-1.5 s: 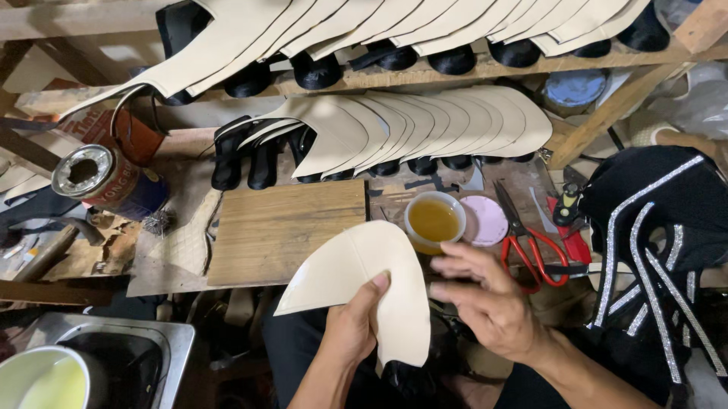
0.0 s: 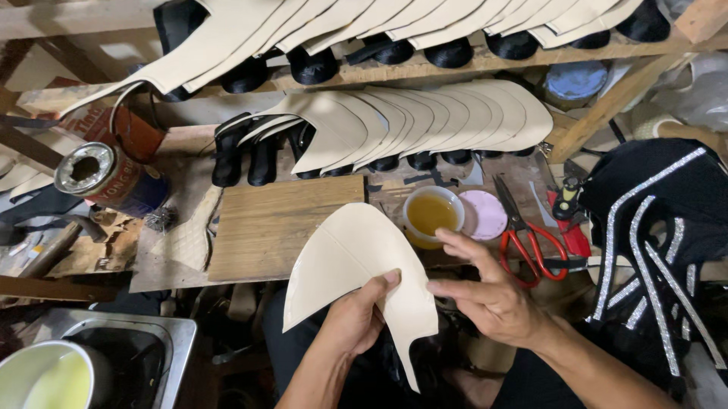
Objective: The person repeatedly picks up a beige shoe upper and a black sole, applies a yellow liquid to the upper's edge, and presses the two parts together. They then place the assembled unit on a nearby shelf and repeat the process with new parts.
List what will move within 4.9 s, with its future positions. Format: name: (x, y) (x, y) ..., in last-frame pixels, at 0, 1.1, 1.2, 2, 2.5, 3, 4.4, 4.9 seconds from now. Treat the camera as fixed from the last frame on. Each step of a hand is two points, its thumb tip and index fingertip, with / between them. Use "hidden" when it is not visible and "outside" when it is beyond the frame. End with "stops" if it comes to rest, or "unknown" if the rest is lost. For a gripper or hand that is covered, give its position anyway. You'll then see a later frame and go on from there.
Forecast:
beige and black shoe upper: (362, 252) (369, 247) (354, 235) (293, 210) (288, 209) (287, 208) (280, 208) (416, 210)
left hand: (391, 275)/(400, 262) (394, 277)/(402, 271) (382, 264)/(389, 260) (391, 292)/(397, 296) (391, 285)/(396, 286) (390, 283)/(397, 280) (333, 245)/(347, 243) (413, 304)/(418, 259)
right hand: (453, 298)/(430, 294) (446, 290)/(424, 278) (438, 305)/(422, 275) (415, 290)/(410, 252) (433, 251)/(443, 244) (447, 313)/(425, 294) (467, 316)/(452, 302) (470, 244)/(479, 189)

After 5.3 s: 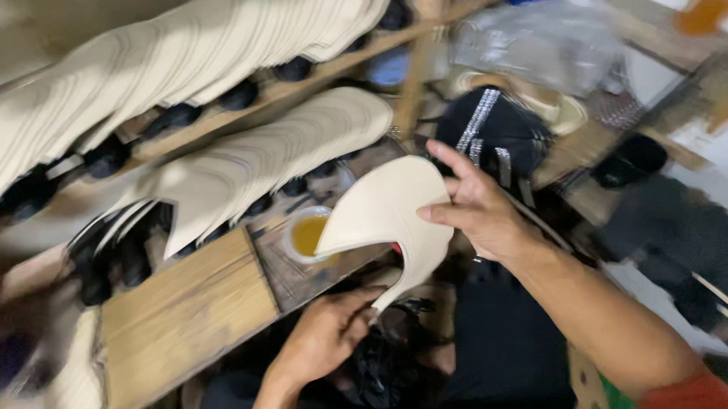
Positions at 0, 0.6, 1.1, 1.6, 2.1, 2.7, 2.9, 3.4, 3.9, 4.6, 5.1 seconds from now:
beige and black shoe upper: (400, 207) outside outside outside hidden hidden hidden hidden hidden hidden hidden
beige and black shoe upper: (491, 131) (491, 131) (491, 131) (491, 131) (482, 124) (347, 263) (331, 313) (316, 350) (332, 358) (339, 366) (334, 351)
left hand: (363, 321)/(380, 288) (454, 260)/(458, 225) (425, 277)/(430, 251) (429, 288)/(435, 264) (394, 294)/(394, 267) (329, 275)/(324, 267) (290, 302)/(295, 295) (267, 311)/(275, 317) (290, 313)/(302, 305) (305, 323)/(318, 315) (282, 306)/(293, 297)
right hand: (426, 215)/(431, 147) outside outside (633, 211)/(652, 177) (511, 128)/(525, 91) (380, 273)/(369, 221) (331, 252)/(328, 221) (312, 269)/(303, 230) (337, 290)/(324, 280) (345, 308)/(319, 320) (340, 309)/(318, 317)

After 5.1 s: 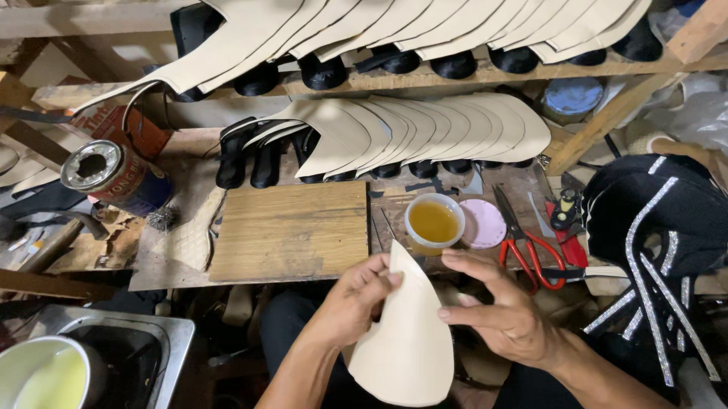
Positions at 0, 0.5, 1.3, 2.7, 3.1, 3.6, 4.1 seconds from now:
beige and black shoe upper: (407, 339) (401, 324) (401, 309) (404, 320) (389, 309) stops
left hand: (400, 276)/(410, 273) (405, 307)/(411, 295) (395, 293)/(403, 277) (400, 327)/(412, 300) (395, 318)/(402, 307) (387, 319)/(401, 297) (396, 321)/(410, 299)
right hand: (456, 309)/(440, 306) (427, 267)/(421, 239) (433, 254)/(438, 231) (451, 313)/(437, 269) (428, 255)/(434, 218) (456, 309)/(437, 292) (462, 305)/(437, 299)

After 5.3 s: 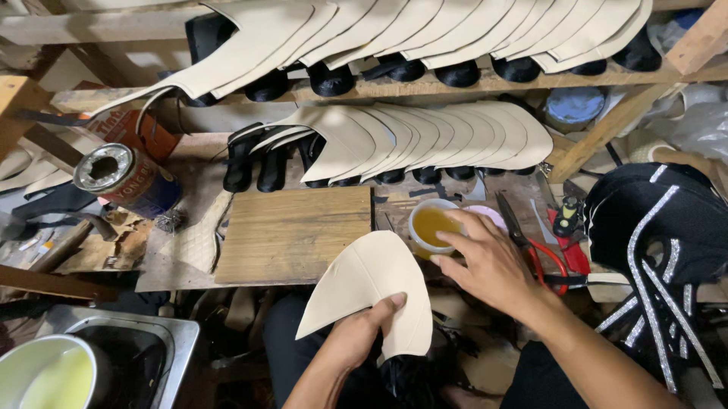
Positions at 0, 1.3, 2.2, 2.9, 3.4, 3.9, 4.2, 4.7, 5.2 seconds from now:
beige and black shoe upper: (373, 278) (365, 264) (362, 259) (313, 232) (304, 230) (296, 226) (298, 225) (287, 224) (288, 225)
left hand: (400, 299)/(400, 283) (411, 302)/(419, 297) (396, 285)/(408, 290) (397, 304)/(403, 306) (409, 316)/(413, 314) (403, 298)/(412, 294) (404, 299)/(413, 296) (394, 297)/(401, 296) (394, 299)/(398, 295)
right hand: (439, 264)/(440, 239) (448, 310)/(438, 281) (452, 310)/(432, 308) (413, 316)/(412, 274) (435, 256)/(449, 245) (454, 331)/(442, 306) (462, 339)/(441, 314) (463, 334)/(441, 319) (475, 338)/(455, 323)

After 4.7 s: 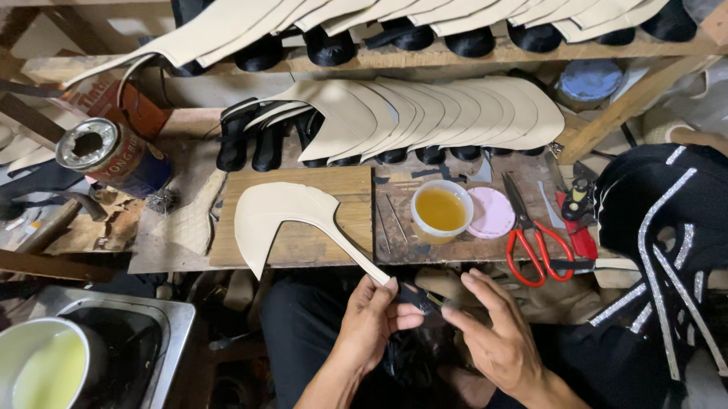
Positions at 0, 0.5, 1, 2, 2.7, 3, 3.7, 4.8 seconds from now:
beige and black shoe upper: (282, 204) (283, 205) (335, 215) (564, 340) outside outside hidden hidden
beige and black shoe upper: (667, 202) (667, 202) (667, 202) (667, 202) (667, 202) (667, 202) (662, 212) (547, 248)
left hand: (394, 281)/(401, 280) (393, 283)/(397, 278) (392, 296)/(391, 263) (462, 397)/(496, 404) outside (685, 328)/(701, 300) (658, 239)/(647, 202) (526, 246)/(525, 237)
right hand: (464, 320)/(442, 304) (477, 323)/(457, 309) (490, 311)/(485, 283) (591, 322)/(609, 251) outside outside unknown

